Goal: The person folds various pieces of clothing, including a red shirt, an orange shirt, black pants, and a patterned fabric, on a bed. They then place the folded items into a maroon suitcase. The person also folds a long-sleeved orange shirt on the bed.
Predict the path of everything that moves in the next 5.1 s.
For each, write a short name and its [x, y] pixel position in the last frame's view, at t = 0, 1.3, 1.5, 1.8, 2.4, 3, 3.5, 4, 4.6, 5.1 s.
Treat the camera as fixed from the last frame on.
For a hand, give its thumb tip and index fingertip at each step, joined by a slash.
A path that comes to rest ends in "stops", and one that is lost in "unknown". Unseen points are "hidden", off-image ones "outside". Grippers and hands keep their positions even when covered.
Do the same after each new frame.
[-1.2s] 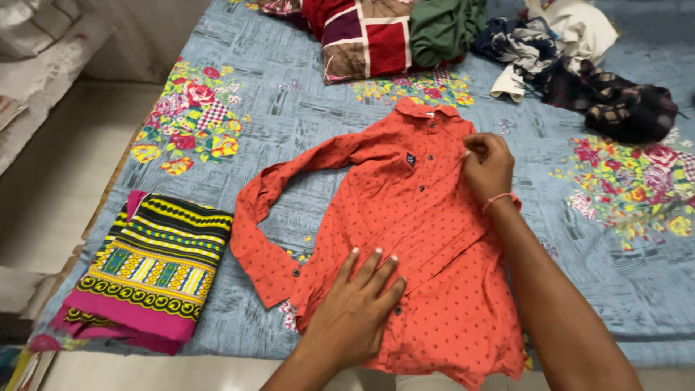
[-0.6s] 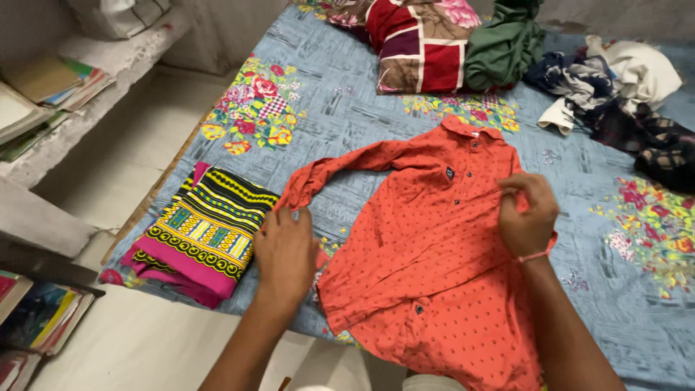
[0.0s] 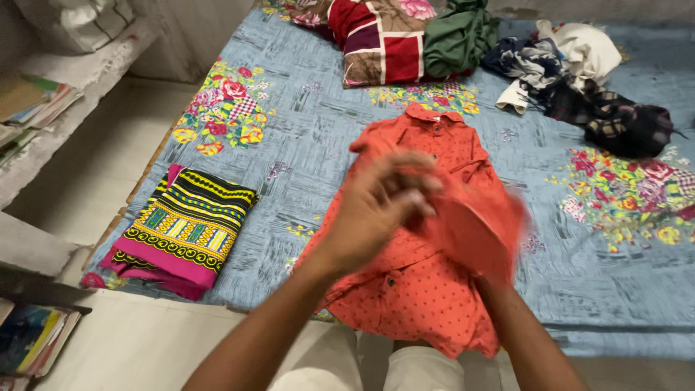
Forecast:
orange dotted long-sleeved shirt: [424, 228] [417, 230] [422, 229] [420, 226] [420, 223] [416, 216] [407, 218] [416, 228] [418, 233] [420, 245]
left hand: [417, 196]/[425, 170] [353, 201]/[368, 165] [374, 170]/[385, 149] [364, 175]/[374, 164] [355, 163]/[357, 165] [364, 158]/[364, 155] [350, 153]/[348, 152] [346, 162]/[347, 151] [335, 254]/[305, 246] [307, 279]/[299, 282]
right hand: [450, 210]/[452, 190] [437, 291]/[436, 238] [446, 320]/[441, 240] [534, 251]/[524, 224] [502, 291]/[471, 260] [442, 233]/[440, 220] [394, 113]/[399, 97] [439, 167]/[435, 152] [491, 338]/[505, 336] [517, 379]/[528, 336]

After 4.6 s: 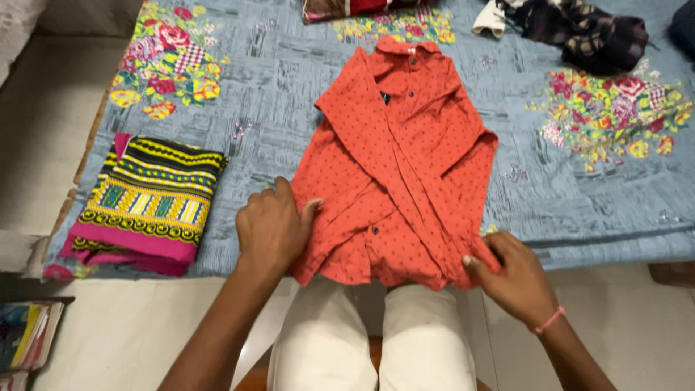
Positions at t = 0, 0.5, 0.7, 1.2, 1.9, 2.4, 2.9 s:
orange dotted long-sleeved shirt: [396, 168] [399, 180] [398, 179] [401, 156] [401, 141] [397, 140] [399, 121]
left hand: [315, 202]/[282, 198] [290, 230]/[282, 235] [283, 238]/[282, 229] [258, 139]/[283, 137] [357, 75]/[333, 48] [357, 65]/[346, 59] [320, 28]/[351, 31]
right hand: [473, 258]/[486, 254] [498, 288]/[507, 251] [506, 285]/[521, 247] [529, 169]/[518, 150] [440, 86]/[457, 62] [436, 74]/[439, 61] [520, 51]/[498, 40]

